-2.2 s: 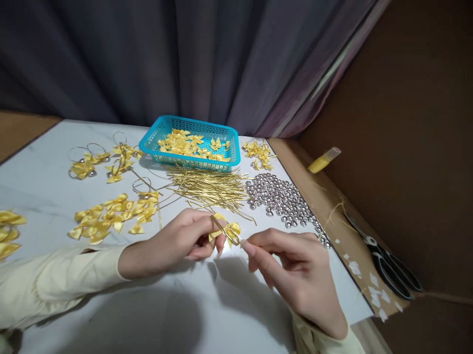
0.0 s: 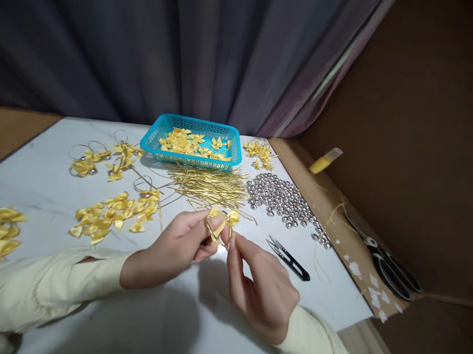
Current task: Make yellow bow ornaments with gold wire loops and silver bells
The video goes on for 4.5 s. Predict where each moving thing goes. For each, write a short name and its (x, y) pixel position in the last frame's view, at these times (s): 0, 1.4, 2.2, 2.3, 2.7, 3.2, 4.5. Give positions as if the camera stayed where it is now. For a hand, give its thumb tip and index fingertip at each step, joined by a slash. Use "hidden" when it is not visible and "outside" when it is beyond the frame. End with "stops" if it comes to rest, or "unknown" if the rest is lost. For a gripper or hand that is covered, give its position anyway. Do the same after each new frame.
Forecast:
yellow bow ornament with gold loop and silver bell: (225, 220) (225, 224) (228, 229) (229, 231) (231, 242) (234, 261) (232, 243)
left hand: (222, 213)/(222, 242) (224, 228)/(217, 246) (227, 233)/(220, 248) (228, 235)/(220, 251) (231, 248)/(217, 265) (234, 262)/(220, 288) (230, 235)/(218, 266)
right hand: (234, 248)/(228, 237) (239, 255)/(228, 246) (244, 248)/(241, 267) (247, 249)/(244, 266) (250, 261)/(253, 269) (259, 265)/(261, 271) (261, 265)/(264, 287)

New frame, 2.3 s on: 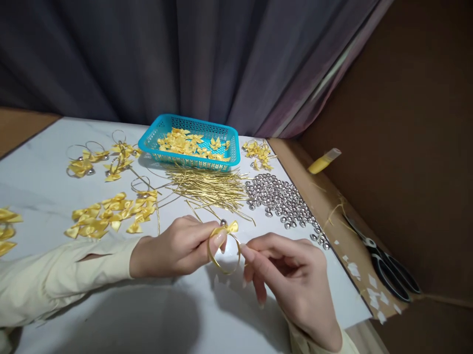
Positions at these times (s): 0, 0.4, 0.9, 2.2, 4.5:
yellow bow ornament with gold loop and silver bell: (226, 231) (228, 242) (231, 262) (229, 243) (226, 233)
left hand: (224, 236)/(217, 252) (228, 249)/(214, 266) (230, 263)/(216, 289) (227, 236)/(214, 267) (224, 229)/(220, 259)
right hand: (243, 250)/(241, 267) (247, 262)/(250, 271) (256, 266)/(258, 272) (257, 266)/(260, 289) (246, 260)/(238, 270)

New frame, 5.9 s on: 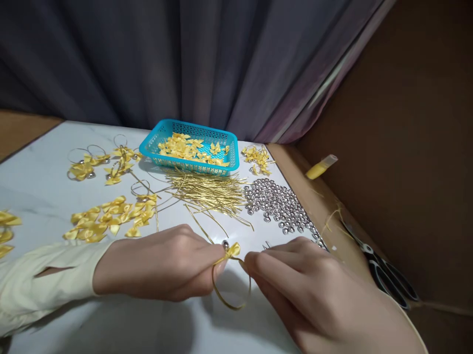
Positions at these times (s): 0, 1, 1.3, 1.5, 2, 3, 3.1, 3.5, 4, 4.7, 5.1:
yellow bow ornament with gold loop and silver bell: (227, 256) (216, 218) (215, 215) (214, 213) (215, 214) (207, 207) (207, 208) (206, 205) (205, 205) (204, 206) (208, 213)
sewing needle with yellow thread: (241, 260) (235, 237) (234, 235) (234, 232) (233, 231) hidden hidden hidden hidden hidden (226, 222)
left hand: (217, 262)/(202, 280) (212, 226)/(197, 249) (210, 220)/(190, 245) (211, 215)/(191, 243) (211, 218)/(192, 247) (206, 196)/(198, 234) (205, 196)/(197, 234) (203, 194)/(195, 233) (202, 194)/(193, 232) (207, 202)/(195, 235) (208, 212)/(190, 248)
right hand: (257, 276)/(262, 301) (259, 254)/(243, 271) (261, 249)/(238, 258) (259, 247)/(239, 255) (255, 244)/(237, 255) (239, 236)/(223, 226) (238, 236)/(221, 223) (236, 240)/(221, 218) (235, 236)/(223, 218) (239, 236)/(223, 223) (245, 241)/(231, 245)

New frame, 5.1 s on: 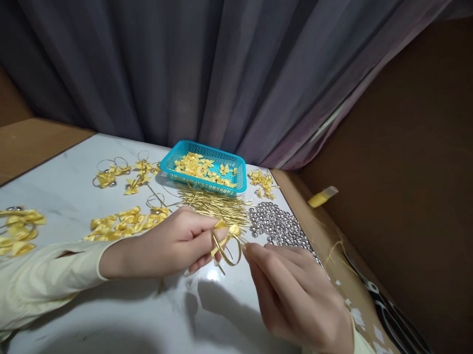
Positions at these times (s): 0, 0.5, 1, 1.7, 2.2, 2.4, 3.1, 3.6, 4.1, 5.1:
yellow bow ornament with gold loop and silver bell: (228, 233) (228, 254) (230, 247) (227, 242) (226, 259) (226, 265) (226, 265) (228, 259) (228, 237) (228, 245)
sewing needle with yellow thread: (242, 243) (241, 265) (245, 253) (246, 244) (250, 261) (247, 269) (243, 268) (245, 252) (245, 242) (247, 248)
left hand: (228, 233)/(210, 264) (219, 263)/(202, 277) (225, 248)/(205, 269) (230, 233)/(211, 272) (224, 249)/(204, 289) (227, 258)/(204, 291) (227, 261)/(211, 294) (226, 255)/(208, 287) (223, 240)/(209, 269) (232, 242)/(215, 272)
right hand: (259, 262)/(246, 264) (262, 277)/(262, 305) (260, 256)/(255, 273) (261, 251)/(256, 266) (260, 258)/(259, 275) (255, 268)/(257, 284) (248, 275)/(253, 277) (251, 250)/(256, 261) (251, 239)/(253, 260) (245, 259)/(252, 270)

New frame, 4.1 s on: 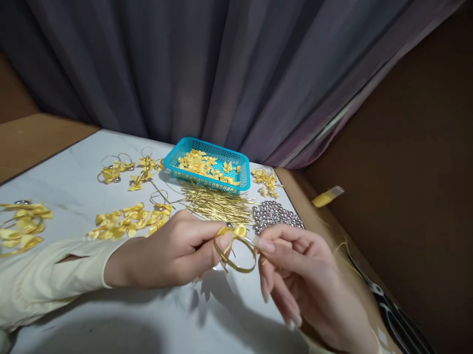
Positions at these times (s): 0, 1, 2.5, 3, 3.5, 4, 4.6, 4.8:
yellow bow ornament with gold loop and silver bell: (234, 235) (234, 243) (239, 273) (238, 270) stops
sewing needle with yellow thread: (252, 241) (253, 247) (261, 267) (259, 264) (262, 265) (261, 269) (259, 275) (257, 274)
left hand: (229, 238)/(215, 266) (239, 240)/(221, 270) (233, 277)/(212, 299) (231, 274)/(211, 299) (232, 274)/(214, 300) (232, 271)/(212, 295) stops
right hand: (259, 238)/(261, 259) (252, 257)/(258, 269) (268, 267)/(273, 275) (267, 266)/(271, 273) (267, 265)/(271, 272) (267, 277)/(277, 277) (263, 288)/(274, 288) (262, 285)/(273, 288)

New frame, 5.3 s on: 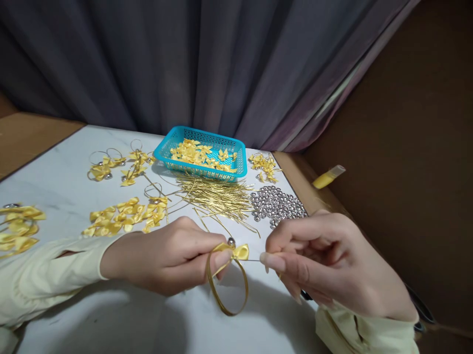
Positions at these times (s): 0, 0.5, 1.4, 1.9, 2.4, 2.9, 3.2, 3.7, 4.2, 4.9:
yellow bow ornament with gold loop and silver bell: (231, 254) (232, 246) (232, 247) (232, 250) (232, 253) (232, 252) (231, 248) (231, 246) (230, 242) (234, 248)
sewing needle with yellow thread: (254, 261) (251, 253) (253, 249) (251, 249) (253, 255) (266, 259) (262, 285) (259, 277) (272, 262) (345, 234)
left hand: (226, 256)/(210, 281) (229, 247)/(208, 277) (228, 247)/(207, 281) (230, 248)/(209, 284) (236, 246)/(212, 280) (233, 246)/(213, 283) (233, 241)/(209, 277) (231, 241)/(203, 278) (224, 249)/(204, 272) (223, 256)/(207, 274)
right hand: (259, 271)/(278, 280) (262, 258)/(274, 288) (258, 256)/(268, 258) (255, 257)/(266, 259) (259, 264)/(268, 265) (273, 250)/(277, 258) (275, 276)/(281, 280) (262, 282)/(276, 292) (287, 274)/(294, 281) (346, 233)/(349, 240)

